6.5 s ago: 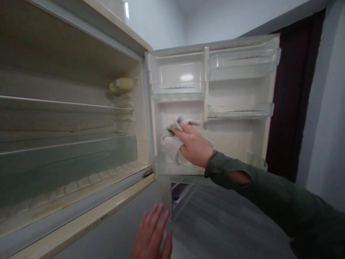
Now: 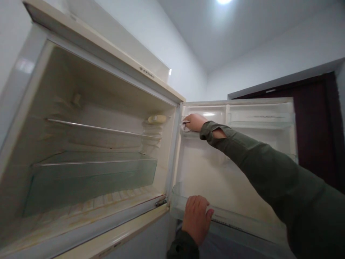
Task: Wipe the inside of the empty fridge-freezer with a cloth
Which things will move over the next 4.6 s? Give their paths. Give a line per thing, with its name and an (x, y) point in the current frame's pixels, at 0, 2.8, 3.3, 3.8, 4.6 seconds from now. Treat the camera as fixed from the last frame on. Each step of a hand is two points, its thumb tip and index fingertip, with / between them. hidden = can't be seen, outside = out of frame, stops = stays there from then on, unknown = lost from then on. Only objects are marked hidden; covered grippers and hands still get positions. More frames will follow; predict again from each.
light grey cloth: (185, 126) (226, 108) (234, 110) (242, 112) (263, 109)
fridge door with clear shelves: (232, 169) (254, 175) (233, 171) (230, 170) (229, 169)
left hand: (208, 211)/(209, 208) outside/(217, 215) (227, 225)/(226, 208) (216, 218)/(223, 206) (217, 216)/(223, 206)
right hand: (188, 124)/(185, 125) (232, 104)/(229, 105) unknown

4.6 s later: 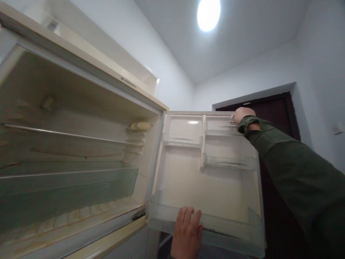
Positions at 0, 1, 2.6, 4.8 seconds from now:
light grey cloth: (233, 120) (212, 134) hidden (174, 190)
right hand: (233, 116)/(236, 118) (212, 146)/(205, 144) unknown

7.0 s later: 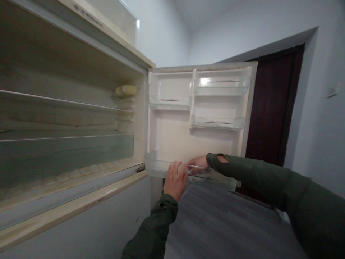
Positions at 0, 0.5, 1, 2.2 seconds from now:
light grey cloth: hidden hidden (225, 179) (238, 143)
fridge door with clear shelves: (197, 127) (200, 124) (196, 127) (192, 135)
left hand: (185, 174)/(186, 165) (184, 181)/(185, 168) (185, 179)/(186, 166) (186, 171)/(183, 165)

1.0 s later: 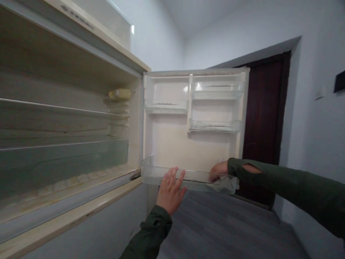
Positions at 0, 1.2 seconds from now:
light grey cloth: (224, 184) (236, 147)
fridge door with clear shelves: (193, 131) (189, 139)
left hand: (183, 185)/(184, 172) (184, 177)/(181, 170)
right hand: (208, 182)/(215, 183) (240, 150)/(235, 149)

